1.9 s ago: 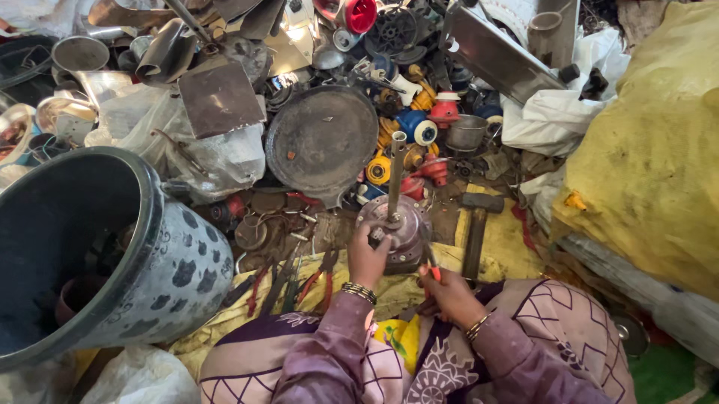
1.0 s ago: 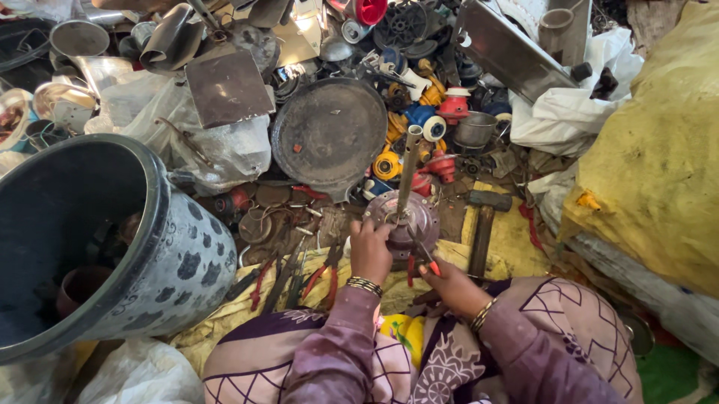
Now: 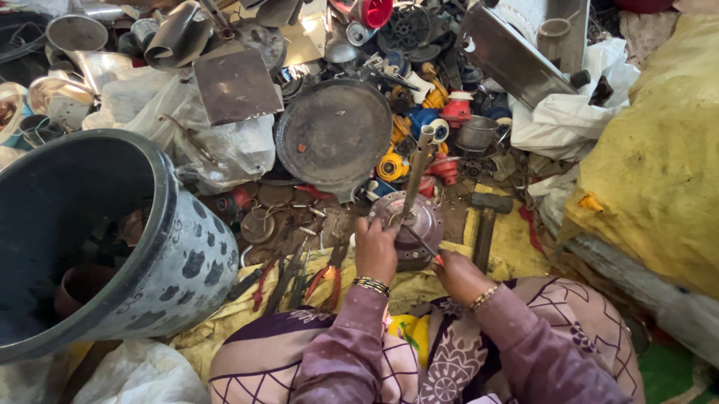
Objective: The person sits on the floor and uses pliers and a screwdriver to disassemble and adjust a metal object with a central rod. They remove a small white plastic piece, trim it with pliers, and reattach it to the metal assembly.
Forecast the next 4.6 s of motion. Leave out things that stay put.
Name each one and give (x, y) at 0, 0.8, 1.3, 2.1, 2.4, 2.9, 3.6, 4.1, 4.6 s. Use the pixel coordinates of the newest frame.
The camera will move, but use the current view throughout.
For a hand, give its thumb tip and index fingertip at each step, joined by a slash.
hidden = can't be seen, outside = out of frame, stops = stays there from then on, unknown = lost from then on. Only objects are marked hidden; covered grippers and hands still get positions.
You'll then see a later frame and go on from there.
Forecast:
red-handled pliers: (428, 250) (432, 242) (429, 237) (423, 243) (423, 243) (427, 258) (424, 267) (417, 264) (416, 263)
left hand: (390, 236)/(397, 227) (396, 232)/(400, 224) (393, 233)/(400, 222) (386, 239)/(397, 225) (392, 238)/(395, 224) (401, 237)/(397, 225) (419, 281)/(394, 221) (421, 291)/(388, 220) (413, 276)/(392, 225)
right hand: (432, 264)/(438, 262) (432, 253)/(443, 261) (420, 241)/(445, 253) (417, 249)/(430, 261) (416, 248)/(435, 261) (423, 244)/(427, 272) (422, 244)/(424, 255) (423, 240)/(422, 255) (408, 249)/(411, 257)

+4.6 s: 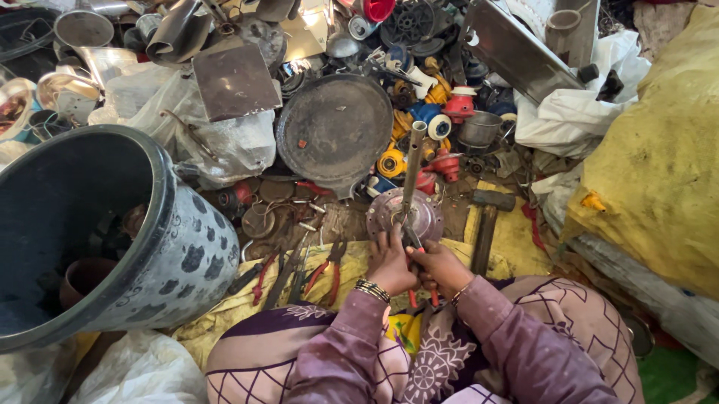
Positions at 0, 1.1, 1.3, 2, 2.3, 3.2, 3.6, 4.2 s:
red-handled pliers: (417, 264) (435, 258) (445, 250) (445, 248) (436, 249) (431, 238) stops
left hand: (414, 277)/(393, 225) (383, 242)/(389, 235) (382, 244)/(390, 236) (407, 239)/(398, 238) (401, 226)/(396, 225) (399, 236)/(397, 234) (404, 234)/(398, 234) (402, 230)/(396, 225)
right hand: (409, 250)/(412, 258) (431, 266)/(425, 273) (436, 257)/(434, 253) (436, 258)/(439, 258) (435, 258)/(446, 262) (434, 251)/(446, 256) stops

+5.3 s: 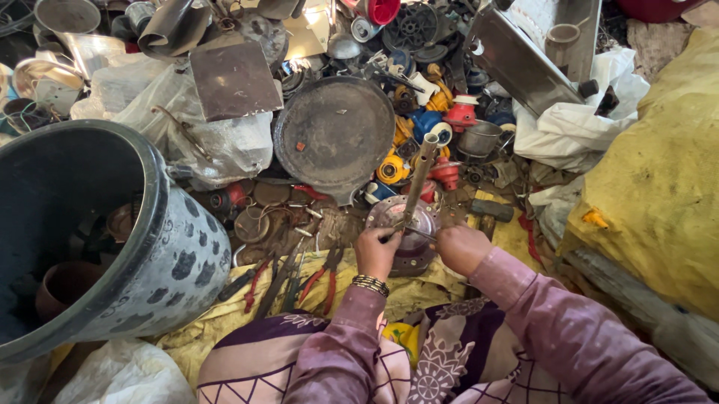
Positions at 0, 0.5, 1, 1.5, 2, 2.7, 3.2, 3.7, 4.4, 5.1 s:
red-handled pliers: (427, 236) (426, 237) (425, 236) (418, 290) (438, 260) (436, 259) (436, 257) (439, 246) (438, 237) (433, 236)
right hand: (434, 250)/(445, 248) (426, 248)/(440, 232) (418, 246)/(442, 248) (412, 291)/(427, 304) (430, 264)/(446, 278) (430, 266)/(429, 258) (432, 262)/(424, 266) (443, 261)/(453, 264) (453, 257)/(456, 252) (443, 248)/(453, 241)

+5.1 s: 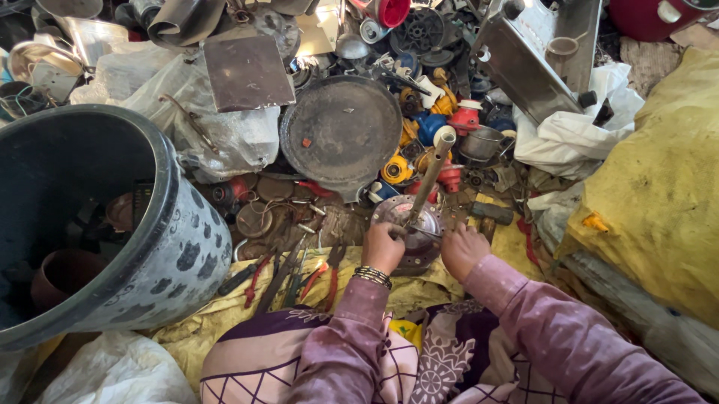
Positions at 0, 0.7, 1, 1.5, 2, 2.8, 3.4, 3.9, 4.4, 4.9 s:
red-handled pliers: (433, 236) (430, 241) (429, 267) (428, 258) (416, 329) (444, 286) (436, 286) (443, 261) (436, 246) (442, 247)
left hand: (400, 236)/(403, 233) (397, 237)/(400, 237) (396, 235)/(394, 229) (416, 247)/(400, 223) (405, 244)/(393, 228) (400, 234)/(394, 234) (403, 228)/(400, 228) (405, 236)/(399, 233) stops
right hand: (442, 248)/(452, 242) (446, 259)/(450, 263) (422, 265)/(430, 288) (422, 265)/(436, 278) (410, 313)/(418, 347) (439, 273)/(439, 298) (422, 287)/(424, 288) (442, 268)/(453, 256) (438, 254)/(451, 263) (446, 254)/(459, 261)

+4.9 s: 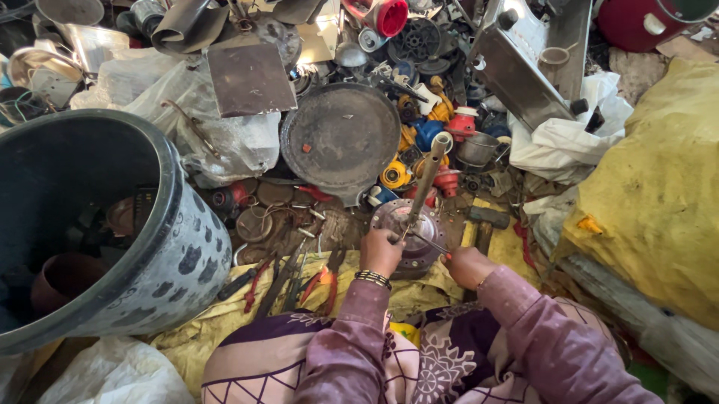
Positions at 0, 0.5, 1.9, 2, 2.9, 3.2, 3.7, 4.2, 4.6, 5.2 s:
red-handled pliers: (438, 250) (436, 247) (437, 244) (437, 245) (425, 265) (436, 262) (510, 249) (451, 241) (470, 233) (470, 233)
white plastic connector wired to a capacitor: hidden hidden hidden hidden hidden (393, 291) (392, 315) (391, 291) (406, 273) (414, 270)
left hand: (405, 243)/(398, 240) (406, 243)/(399, 240) (407, 242)/(401, 240) (407, 242)/(401, 239) (388, 243)/(379, 241) (412, 256)/(410, 258) (402, 310)/(398, 303) (351, 257)/(361, 253) (359, 257)/(384, 242) (369, 262)/(400, 252)
right hand: (442, 257)/(455, 265) (441, 255)/(456, 262) (442, 253)/(457, 259) (442, 253)/(457, 258) (414, 266)/(434, 286) (429, 267)/(439, 275) (505, 232)/(491, 245) (452, 248)/(456, 230) (414, 289)/(414, 262) (426, 277)/(428, 255)

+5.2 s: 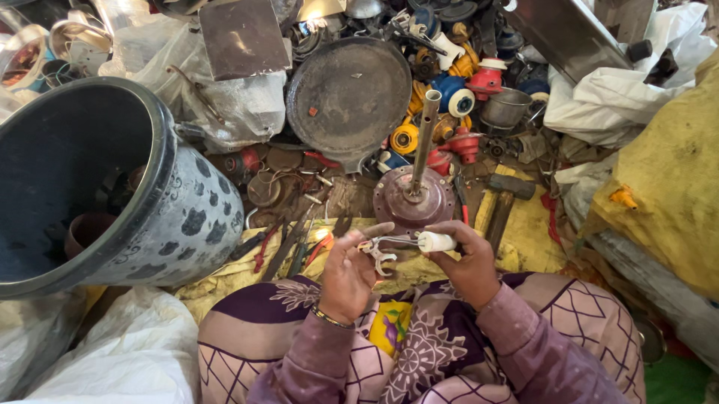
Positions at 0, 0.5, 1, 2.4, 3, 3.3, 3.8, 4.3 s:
white plastic connector wired to a capacitor: (409, 245) (419, 241) (422, 242) (415, 259) (415, 262) (405, 262) (405, 277) (407, 275)
left hand: (355, 233)/(393, 225) (381, 262)/(401, 232) (389, 250)/(395, 232) (403, 267)/(402, 240) (404, 275)/(404, 247) (412, 275)/(404, 249) (405, 280)/(415, 258) (409, 281)/(416, 256)
right hand: (426, 253)/(429, 230) (441, 237)/(449, 215) (441, 257)/(440, 234) (423, 272)/(430, 256) (420, 274)/(426, 254) (410, 279)/(423, 254) (428, 270)/(425, 266) (431, 268)/(429, 262)

